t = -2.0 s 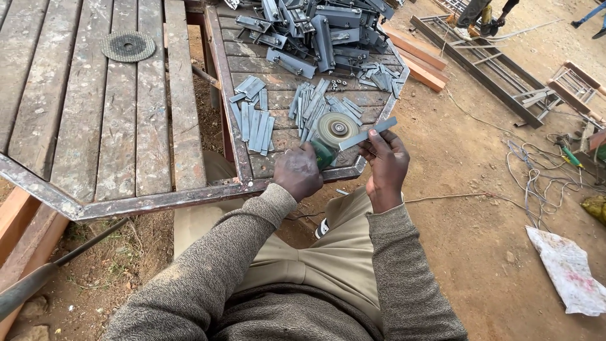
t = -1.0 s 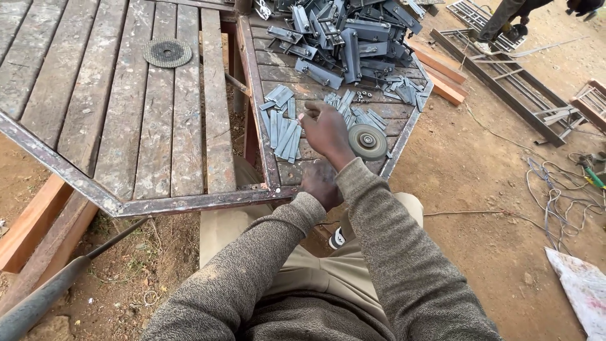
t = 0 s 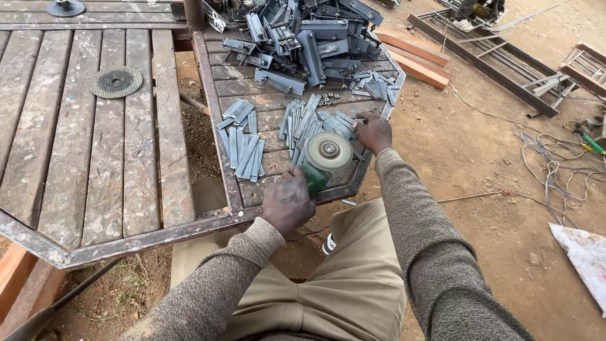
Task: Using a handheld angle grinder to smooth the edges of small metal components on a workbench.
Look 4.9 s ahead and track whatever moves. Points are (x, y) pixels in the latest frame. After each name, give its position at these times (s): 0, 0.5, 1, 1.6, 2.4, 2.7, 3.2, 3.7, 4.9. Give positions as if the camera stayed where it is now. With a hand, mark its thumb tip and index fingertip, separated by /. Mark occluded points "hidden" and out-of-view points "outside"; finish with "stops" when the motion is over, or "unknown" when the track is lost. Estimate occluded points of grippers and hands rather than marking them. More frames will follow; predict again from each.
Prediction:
flat grey metal strip: (347, 118) (341, 120) (353, 122) (369, 131) (361, 164) (371, 166) (361, 166) stops
right hand: (357, 125)/(357, 119) (342, 129)/(344, 126) (360, 126)/(362, 123) (374, 132)/(374, 129) (367, 164)/(366, 162) (376, 169)/(377, 160) (362, 168)/(366, 161) (353, 170)/(353, 164) (364, 166)/(362, 165)

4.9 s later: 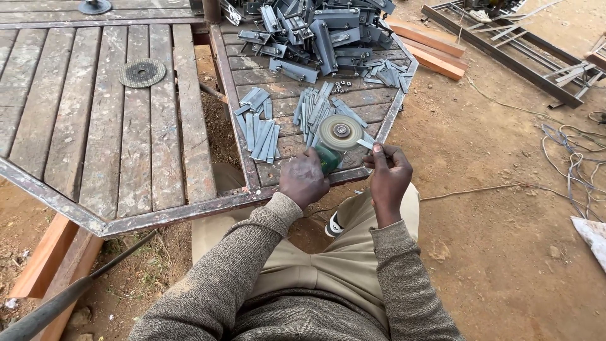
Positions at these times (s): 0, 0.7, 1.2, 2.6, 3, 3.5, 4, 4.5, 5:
flat grey metal strip: (371, 147) (376, 143) (372, 150) (358, 148) (362, 147) (382, 143) (361, 148) (366, 153) (358, 147)
right hand: (377, 147)/(376, 146) (380, 145)/(379, 138) (370, 152)/(373, 145) (362, 152)/(366, 150) (357, 153)/(361, 140) (377, 141)/(384, 142) (356, 148)/(358, 148) (364, 154)/(364, 155) (355, 152)/(356, 152)

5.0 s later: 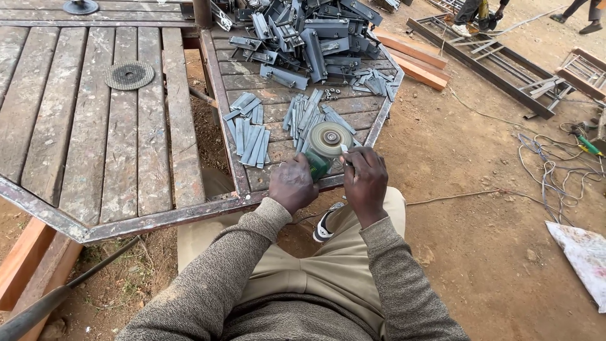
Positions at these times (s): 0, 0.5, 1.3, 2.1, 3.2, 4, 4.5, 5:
flat grey metal strip: (347, 153) (364, 149) (372, 149) (356, 148) (356, 150) (362, 160) (362, 157) (361, 152)
right hand: (344, 158)/(345, 158) (364, 146)/(366, 151) (373, 144)/(375, 147) (355, 145)/(357, 140) (349, 150)/(351, 147) (362, 156)/(363, 155) (363, 157)/(361, 153) (361, 150)/(359, 147)

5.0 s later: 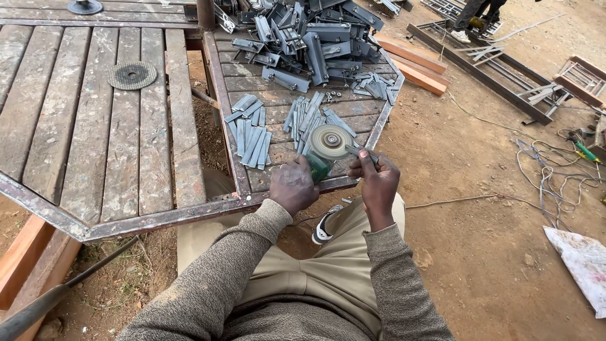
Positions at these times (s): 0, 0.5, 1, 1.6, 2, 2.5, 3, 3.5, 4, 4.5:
green angle grinder: (325, 152) (325, 152) (324, 152) (335, 145) (336, 143) (316, 164) (330, 153) stops
flat grey metal strip: (363, 154) (361, 154) (367, 159) (274, 131) (254, 107) (251, 103) stops
flat grey metal strip: (357, 145) (357, 145) (357, 145) (357, 145) (357, 145) (357, 145) (357, 145) (367, 139) (394, 148) (372, 142)
left hand: (320, 188)/(300, 168) (321, 188)/(300, 168) (321, 188)/(300, 169) (314, 185)/(309, 184) (320, 179)/(312, 178) (326, 181)/(309, 168) (323, 188)/(304, 169) stops
right hand: (362, 153)/(360, 150) (359, 151)/(358, 151) (368, 147)/(363, 156) (273, 132)/(285, 115) (262, 105)/(264, 97) (268, 75)/(273, 64) (362, 131)/(361, 127) (354, 137)/(357, 135) (391, 163)/(388, 163) (379, 155)/(375, 151)

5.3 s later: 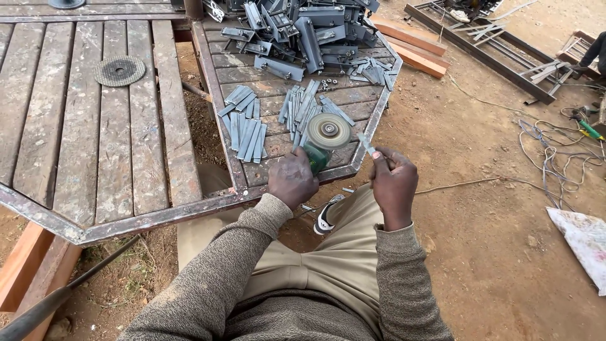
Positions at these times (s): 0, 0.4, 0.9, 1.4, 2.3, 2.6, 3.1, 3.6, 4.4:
flat grey metal strip: (367, 145) (355, 144) (354, 148) (375, 162) (379, 167) (357, 144) (346, 144) (349, 145) (361, 134)
right hand: (375, 155)/(374, 147) (366, 158)/(362, 151) (358, 166)/(357, 157) (372, 160)/(373, 151) (370, 159)/(367, 155) (372, 154)/(371, 148) (358, 153)/(352, 154) (358, 156)/(353, 145) (370, 133)/(364, 132)

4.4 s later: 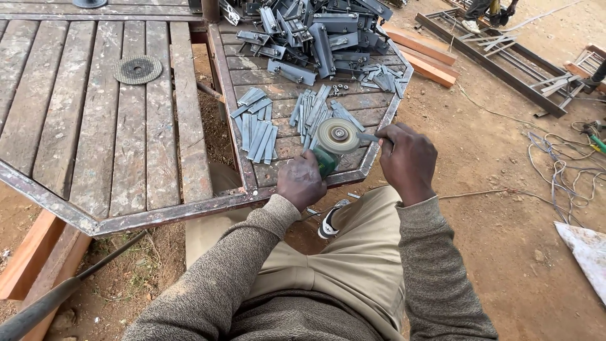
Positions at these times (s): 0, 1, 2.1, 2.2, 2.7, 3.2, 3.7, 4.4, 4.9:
flat grey metal strip: (373, 139) (358, 136) (371, 143) (364, 148) (389, 144) (381, 144) (385, 139) (378, 122) (371, 135)
right hand: (382, 139)/(375, 137) (364, 129)/(361, 130) (360, 141)/(362, 139) (358, 145)/(357, 146) (381, 140)/(384, 140) (379, 137)/(384, 142) (381, 133)/(386, 136) (375, 119)/(376, 134) (370, 132)/(370, 147)

